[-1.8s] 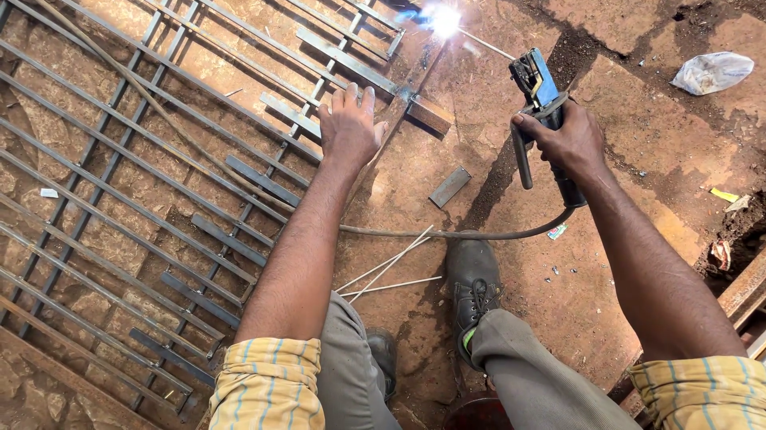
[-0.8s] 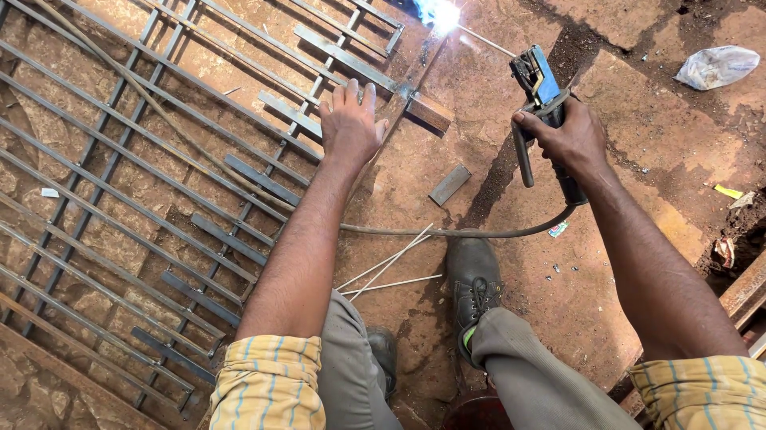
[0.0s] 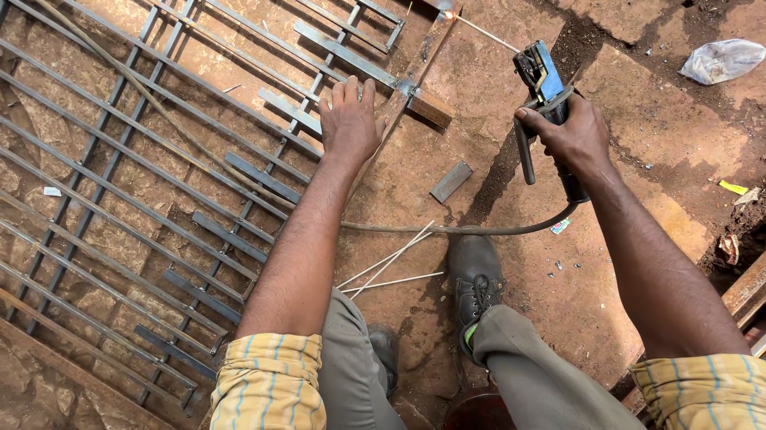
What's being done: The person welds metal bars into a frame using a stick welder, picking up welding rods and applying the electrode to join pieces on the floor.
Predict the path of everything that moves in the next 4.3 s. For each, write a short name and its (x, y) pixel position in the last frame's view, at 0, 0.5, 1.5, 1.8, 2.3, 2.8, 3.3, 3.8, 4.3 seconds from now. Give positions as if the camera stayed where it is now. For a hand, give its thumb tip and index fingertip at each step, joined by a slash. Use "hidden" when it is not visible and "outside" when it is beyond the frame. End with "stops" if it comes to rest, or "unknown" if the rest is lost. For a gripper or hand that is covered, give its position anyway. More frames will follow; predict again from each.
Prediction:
blue and black electrode holder: (554, 113) (555, 113) (557, 128) (528, 148) (497, 153) stops
left hand: (386, 123)/(367, 82) (387, 121)/(368, 79) (368, 114)/(361, 75) (368, 113)/(348, 71) (361, 109)/(338, 67) (361, 108)/(336, 65) (356, 112)/(332, 68) (354, 110)/(331, 63) (353, 111)/(330, 61)
right hand: (524, 114)/(549, 119) (524, 114)/(548, 117) (581, 88)/(547, 105) (563, 117)/(516, 126) (533, 127)/(479, 137) (529, 128)/(473, 139) (527, 125)/(478, 133) (530, 126)/(470, 137) (532, 126)/(480, 135)

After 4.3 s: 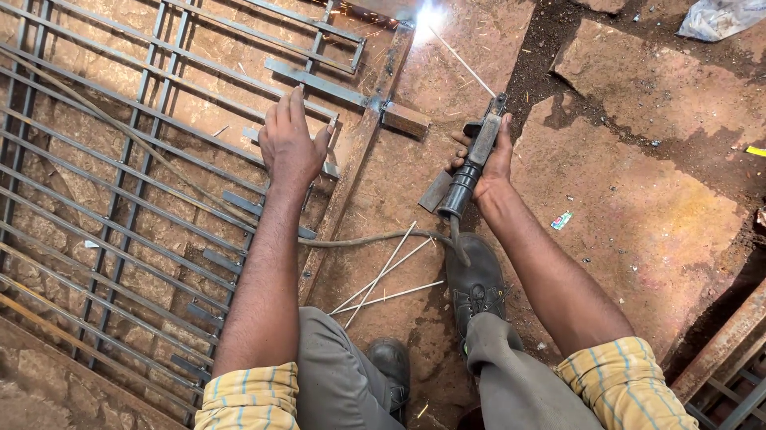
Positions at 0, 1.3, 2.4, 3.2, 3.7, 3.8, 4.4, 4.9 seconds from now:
blue and black electrode holder: (479, 153) (480, 151) (481, 149) (485, 148) (485, 148) (485, 146) (488, 144) (503, 139)
right hand: (513, 116)/(464, 132) (512, 116)/(471, 127) (514, 111)/(463, 128) (518, 113)/(470, 127) (516, 111)/(475, 124) (516, 112)/(474, 125) (521, 105)/(471, 124) (519, 107)/(488, 127)

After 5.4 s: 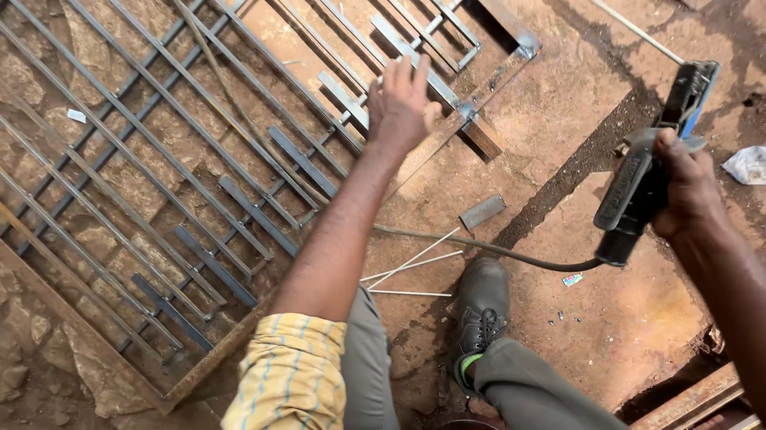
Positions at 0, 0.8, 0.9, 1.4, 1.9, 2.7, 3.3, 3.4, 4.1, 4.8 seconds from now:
blue and black electrode holder: (656, 161) (563, 121) (560, 122) (564, 127) (571, 127) (555, 128) (557, 121) (555, 121) (556, 119) (550, 116)
loose welding rod: (410, 259) (410, 259) (410, 259) (410, 259) (415, 271) (329, 108) (320, 97) (318, 96) (311, 98) (336, 90)
left hand: (435, 107)/(420, 56) (424, 136)/(412, 73) (424, 133)/(415, 73) (427, 257)/(426, 249) (427, 271)/(430, 268) (352, 84)/(365, 52) (349, 80)/(361, 53) (349, 79)/(361, 54) (354, 76)/(361, 50) (363, 76)/(370, 57)
right hand: (660, 130)/(638, 136) (529, 129)/(556, 129) (526, 137)/(557, 134) (530, 139)/(560, 137) (535, 142)/(566, 140) (522, 139)/(556, 136) (524, 134)/(554, 132) (523, 133)/(555, 131) (524, 132)/(555, 132) (516, 130)/(545, 125)

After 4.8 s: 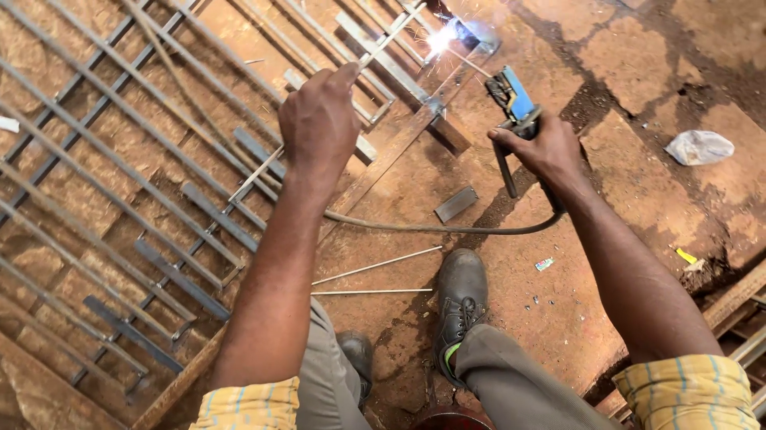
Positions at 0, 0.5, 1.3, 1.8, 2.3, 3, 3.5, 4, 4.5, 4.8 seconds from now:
blue and black electrode holder: (524, 122) (520, 121) (511, 135) (509, 134) (509, 133) (510, 132) (510, 133) (511, 131) (505, 141) (493, 151)
loose welding rod: (327, 103) (349, 103) (349, 112) (344, 113) (340, 114) (341, 114) (344, 114) (344, 114) (336, 116) (331, 116)
right hand: (494, 136)/(520, 131) (491, 134)/(518, 129) (484, 151)/(513, 137) (483, 152)/(510, 139) (482, 151)/(508, 142) (483, 151)/(510, 144) (484, 150)/(511, 141) (484, 149)/(512, 140) (481, 159)/(507, 146) (470, 172)/(500, 158)

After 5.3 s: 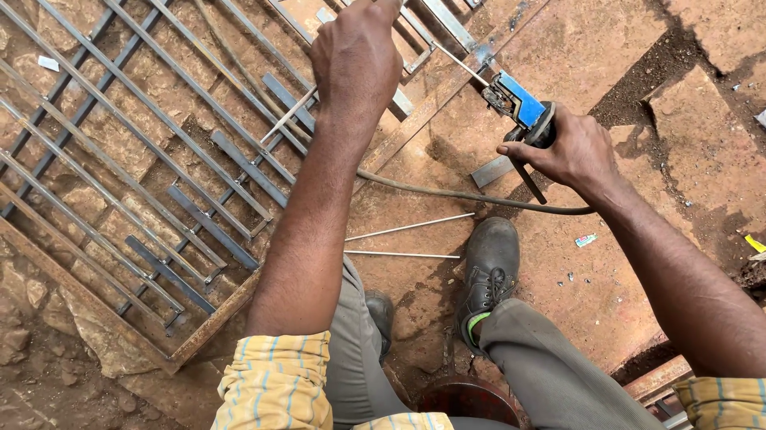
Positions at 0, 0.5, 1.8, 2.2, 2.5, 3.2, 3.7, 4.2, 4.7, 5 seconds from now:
blue and black electrode holder: (534, 119) (533, 121) (535, 118) (534, 118) (536, 118) (537, 118) (537, 118) (537, 125) (520, 131) (519, 132)
left hand: (365, 23)/outside (362, 28)/(383, 3) (372, 29)/(382, 4) (375, 32)/(386, 6) (375, 34)/(382, 8) (374, 31)/(376, 18) (377, 32)/(379, 23) (364, 27)/(376, 18) (371, 42)/(375, 43) (373, 39)/(374, 43)
right hand: (506, 148)/(543, 130) (507, 151)/(543, 132) (507, 148)/(545, 129) (505, 148)/(542, 128) (506, 149)/(544, 130) (508, 148)/(545, 129) (506, 147)/(544, 128) (509, 154)/(543, 127) (496, 161)/(532, 145) (493, 164)/(530, 145)

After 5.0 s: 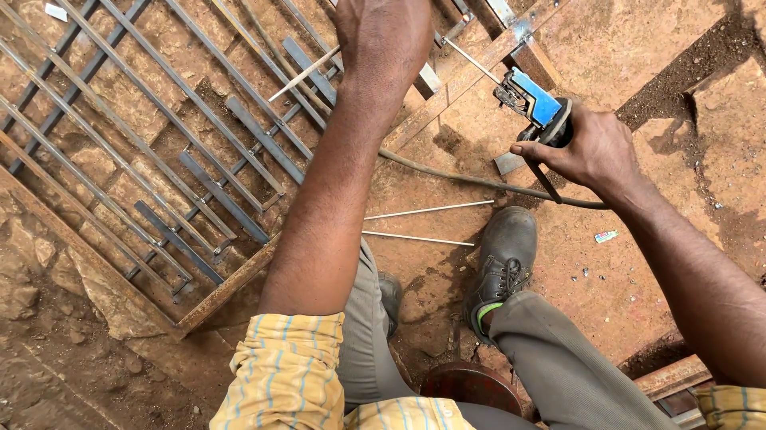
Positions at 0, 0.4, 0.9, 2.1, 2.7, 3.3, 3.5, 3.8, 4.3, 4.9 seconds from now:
blue and black electrode holder: (551, 118) (549, 117) (546, 117) (546, 119) (550, 116) (613, 128) (593, 143) (577, 147) (571, 160) (571, 160)
loose welding rod: (364, 27) (367, 27) (364, 29) (364, 30) (365, 33) (368, 33) (369, 34) (368, 34) (383, 36) (389, 52)
left hand: (406, 5)/(406, 10) (410, 6)/(408, 11) (401, 5)/(404, 8) (413, 8)/(404, 12) (411, 22)/(404, 24) (412, 22)/(408, 21) (411, 19)/(409, 17) (409, 20)/(407, 14) (414, 17)/(420, 10) (419, 31)/(430, 30)
right hand: (520, 150)/(560, 133) (519, 147)/(560, 130) (516, 150)/(558, 129) (518, 149)/(558, 125) (520, 147)/(558, 117) (589, 152)/(650, 111) (584, 169)/(627, 120) (579, 183)/(608, 134) (564, 379)/(563, 373) (597, 375)/(611, 379)

